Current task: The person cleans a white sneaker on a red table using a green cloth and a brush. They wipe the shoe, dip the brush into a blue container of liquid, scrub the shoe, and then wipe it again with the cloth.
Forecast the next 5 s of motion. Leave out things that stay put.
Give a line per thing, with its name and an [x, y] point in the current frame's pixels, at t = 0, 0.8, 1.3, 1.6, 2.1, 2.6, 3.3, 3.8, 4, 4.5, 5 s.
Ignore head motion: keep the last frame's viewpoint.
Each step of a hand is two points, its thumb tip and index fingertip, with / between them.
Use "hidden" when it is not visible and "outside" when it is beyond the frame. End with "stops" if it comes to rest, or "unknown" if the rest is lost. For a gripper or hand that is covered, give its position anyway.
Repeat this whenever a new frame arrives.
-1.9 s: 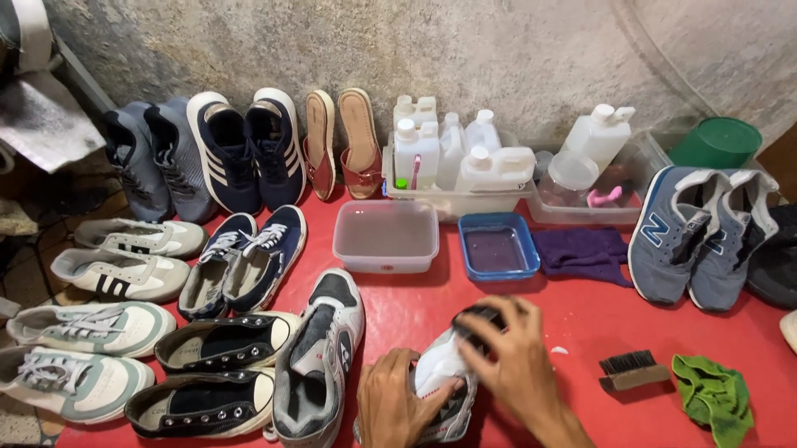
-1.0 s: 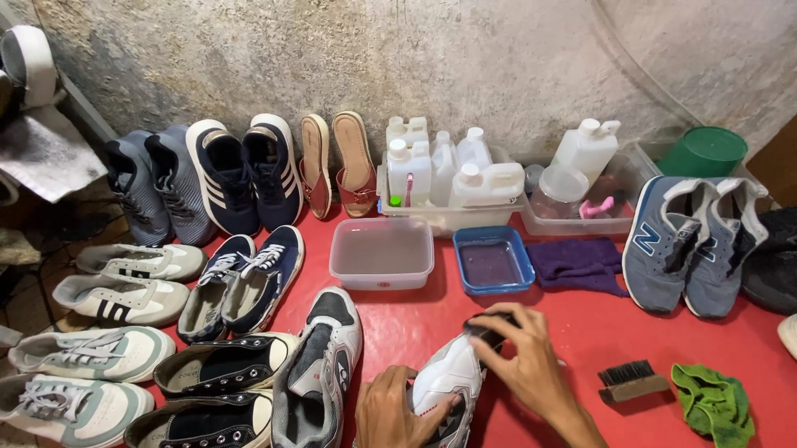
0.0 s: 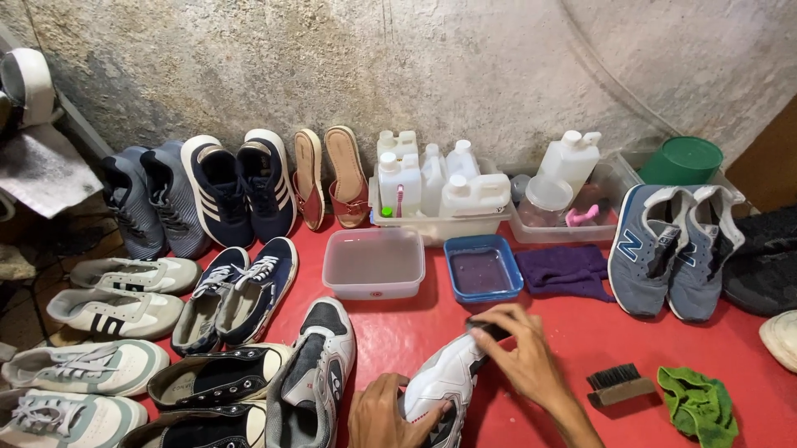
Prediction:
white and grey sneaker: [441, 392] [432, 403] [424, 411] [421, 412] [421, 409] [424, 410] [426, 404] [428, 406] [428, 407] [420, 406] [421, 406]
black scrubbing brush: [492, 329] [447, 348] [432, 362] [422, 366] [426, 361] [447, 350] [452, 354] [461, 347] [458, 343] [422, 363] [421, 368]
left hand: [446, 402]/[406, 390] [446, 402]/[409, 390] [425, 415]/[393, 354] [422, 411]/[390, 352] [417, 405]/[389, 349] [443, 401]/[390, 350] [436, 399]/[394, 348] [437, 399]/[396, 349] [437, 398]/[396, 350] [421, 407]/[391, 348] [420, 405]/[391, 346]
right hand: [478, 330]/[478, 317] [432, 368]/[432, 351] [412, 390]/[413, 366] [405, 394]/[405, 372] [406, 388]/[410, 366] [424, 370]/[429, 348] [435, 381]/[432, 359] [441, 364]/[441, 345] [434, 369]/[433, 349] [401, 390]/[407, 373] [402, 389]/[407, 371]

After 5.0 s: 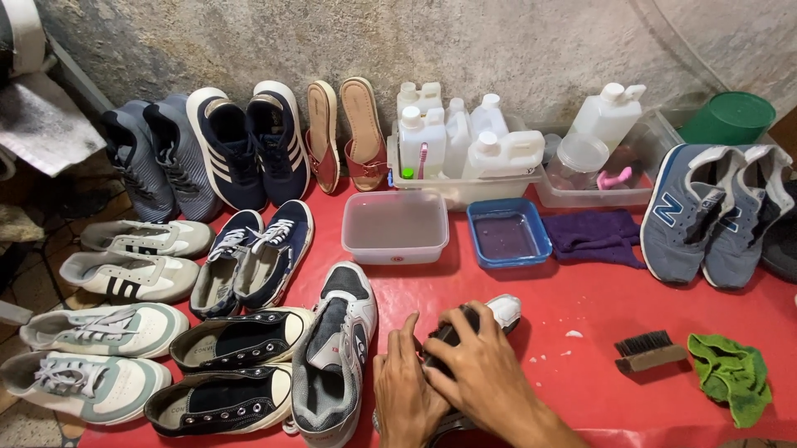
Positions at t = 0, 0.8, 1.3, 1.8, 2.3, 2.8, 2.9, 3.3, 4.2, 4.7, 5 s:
white and grey sneaker: [448, 373] [457, 370] [461, 364] [457, 369] [452, 369] [462, 363] [461, 360] [465, 358] [465, 350] [459, 358] [456, 365]
black scrubbing brush: [450, 336] [488, 315] [506, 304] [486, 321] [463, 334] [516, 298] [503, 305] [531, 294] [528, 299] [490, 312] [461, 336]
left hand: [447, 373]/[416, 314] [466, 367]/[418, 315] [467, 366]/[421, 316] [465, 372]/[420, 314] [462, 378]/[419, 315] [470, 369]/[419, 314] [468, 372]/[419, 315] [467, 372]/[420, 315] [467, 369]/[416, 312] [462, 372]/[421, 314] [458, 379]/[411, 316]
right hand: [430, 357]/[435, 339] [472, 329]/[471, 309] [479, 323]/[478, 304] [463, 346]/[461, 326] [441, 361]/[442, 337] [492, 310]/[494, 293] [486, 318]/[485, 298] [507, 303]/[507, 287] [515, 300]/[511, 289] [472, 319]/[472, 305] [441, 351]/[442, 333]

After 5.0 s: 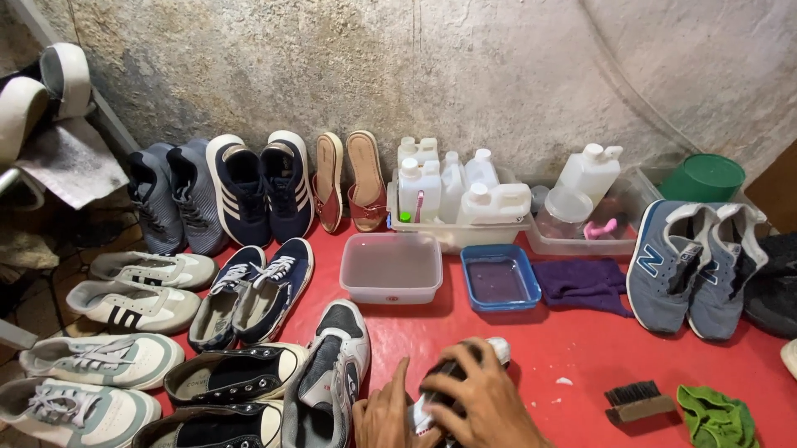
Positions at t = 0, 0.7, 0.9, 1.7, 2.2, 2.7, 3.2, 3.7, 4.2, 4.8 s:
white and grey sneaker: [446, 407] [434, 416] [433, 422] [434, 423] [434, 421] [436, 419] [435, 421] [435, 420] [438, 419] [442, 417]
black scrubbing brush: [450, 376] [456, 358] [443, 373] [433, 375] [439, 372] [476, 355] [474, 364] [475, 365] [505, 342] [515, 343]
left hand: [448, 423]/[403, 356] [444, 421]/[390, 362] [432, 421]/[391, 362] [430, 420]/[393, 362] [444, 422]/[391, 363] stops
right hand: [430, 391]/[431, 372] [424, 386]/[434, 372] [412, 399]/[424, 382] [407, 402]/[417, 380] [419, 396]/[426, 375] [451, 376]/[453, 356] [451, 390]/[451, 367] [457, 380]/[455, 359] [481, 350]/[481, 336] [502, 342]/[500, 333]

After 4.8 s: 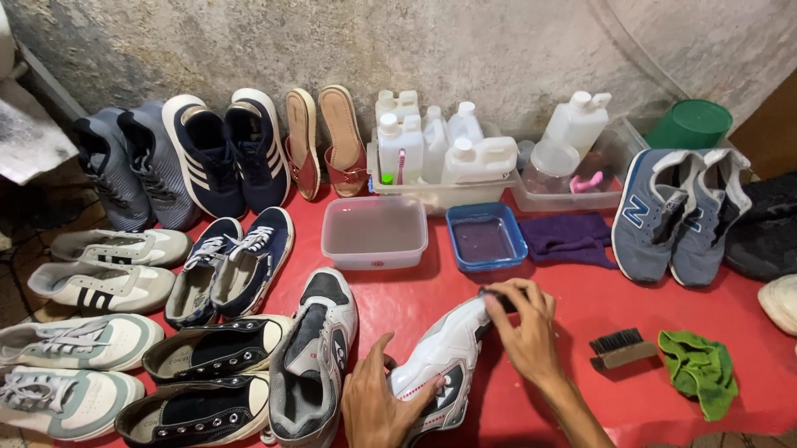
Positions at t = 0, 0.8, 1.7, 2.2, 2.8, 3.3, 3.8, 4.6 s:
black scrubbing brush: [504, 299] [491, 295] [470, 297] [450, 310] [434, 317] stops
right hand: [491, 299]/[489, 290] [480, 296]/[478, 285] [437, 319]/[442, 304] [418, 340]/[424, 318] [407, 347]/[417, 331] [407, 349]/[419, 334] stops

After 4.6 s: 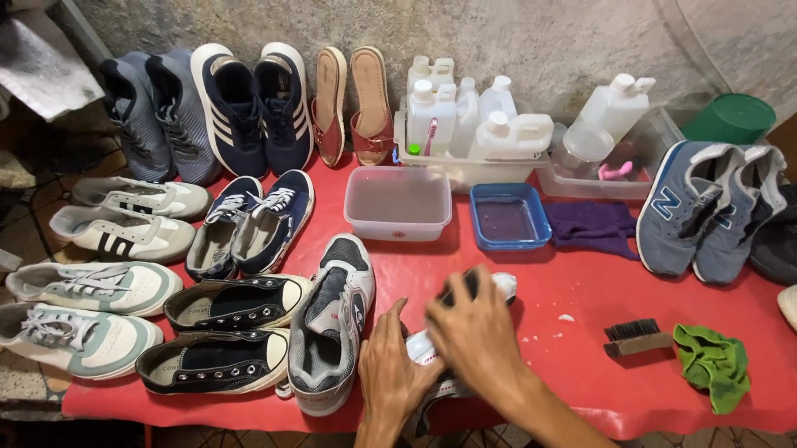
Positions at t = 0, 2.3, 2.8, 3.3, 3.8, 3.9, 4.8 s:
black scrubbing brush: [457, 291] [560, 322] stops
green cloth: [712, 365] [541, 370] [552, 284] [494, 283] [485, 286] [488, 283] [475, 292]
right hand: [424, 321]/[435, 307] [551, 374]/[545, 359] [546, 284]/[546, 277] [506, 309]/[471, 277] [483, 312]/[453, 290] [503, 307]/[470, 276] [457, 329]/[426, 310]

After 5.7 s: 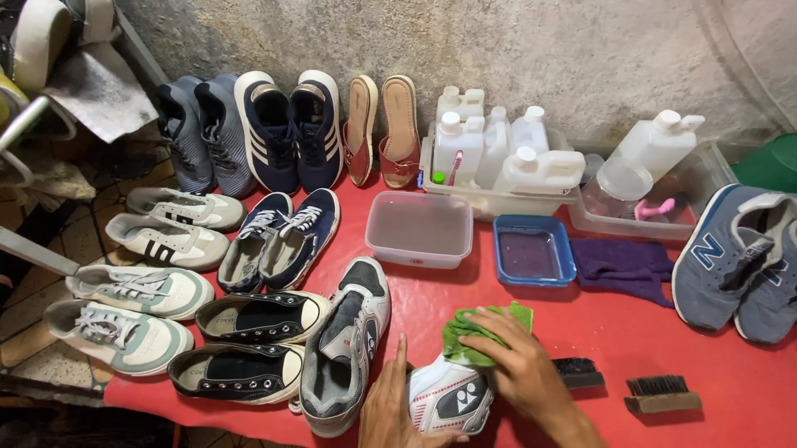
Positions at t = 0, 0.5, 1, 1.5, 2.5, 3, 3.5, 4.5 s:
green cloth: [486, 332] [496, 328] [470, 355] [440, 378] [449, 379] [493, 332] [518, 326] [462, 365]
left hand: [470, 439]/[396, 335] [470, 434]/[393, 335] [466, 433]/[388, 338] [461, 436]/[389, 341] [464, 435]/[391, 340] [461, 418]/[394, 338] [467, 428]/[395, 336] [461, 420]/[395, 340]
right hand: [495, 362]/[457, 341] [508, 347]/[477, 329] [494, 368]/[454, 348] [456, 391]/[433, 364] [445, 388]/[433, 371] [513, 371]/[477, 334] [535, 359]/[514, 313] [494, 379]/[455, 358]

